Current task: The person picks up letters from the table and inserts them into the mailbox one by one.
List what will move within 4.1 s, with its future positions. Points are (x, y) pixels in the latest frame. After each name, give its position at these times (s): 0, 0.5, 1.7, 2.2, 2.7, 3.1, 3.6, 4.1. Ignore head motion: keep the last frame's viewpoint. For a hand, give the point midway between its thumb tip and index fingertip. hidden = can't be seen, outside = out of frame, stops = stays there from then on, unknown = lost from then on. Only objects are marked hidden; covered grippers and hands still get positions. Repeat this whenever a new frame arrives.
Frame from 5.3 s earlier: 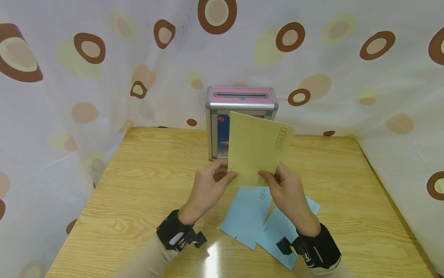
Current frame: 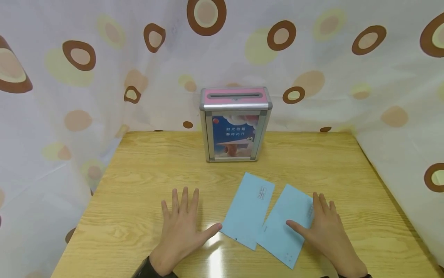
light blue envelope: (287, 225) (287, 225) (285, 233) (263, 236) (255, 219) (248, 204) (245, 191) (246, 135)
left hand: (215, 204) (216, 207) (239, 223) (250, 237) (241, 227) (238, 210) (234, 183) (231, 131)
right hand: (304, 204) (309, 201) (308, 201) (283, 197) (269, 195) (261, 197) (261, 186) (261, 136)

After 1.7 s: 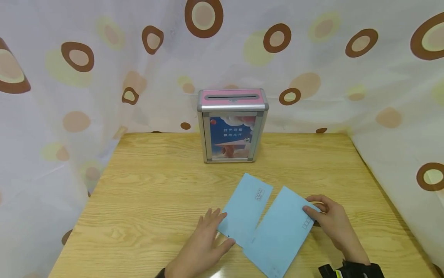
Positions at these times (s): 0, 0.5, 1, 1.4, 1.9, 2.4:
light blue envelope: (281, 231) (259, 234) (251, 217) (245, 202) (241, 189) (241, 133)
left hand: (236, 223) (247, 237) (238, 227) (235, 210) (231, 182) (228, 131)
right hand: (305, 200) (280, 197) (265, 195) (257, 196) (258, 186) (257, 136)

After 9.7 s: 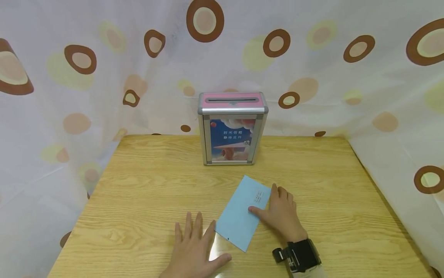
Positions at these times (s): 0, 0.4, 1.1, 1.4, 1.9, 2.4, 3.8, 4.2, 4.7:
light blue envelope: (243, 212) (243, 212) (243, 217) (243, 215) (244, 208) (241, 206) (237, 174) (235, 134) (241, 96)
left hand: (227, 232) (229, 239) (227, 242) (229, 244) (231, 239) (226, 221) (226, 171) (222, 131) (220, 95)
right hand: (266, 193) (266, 196) (270, 200) (272, 190) (262, 194) (260, 190) (249, 173) (252, 132) (257, 97)

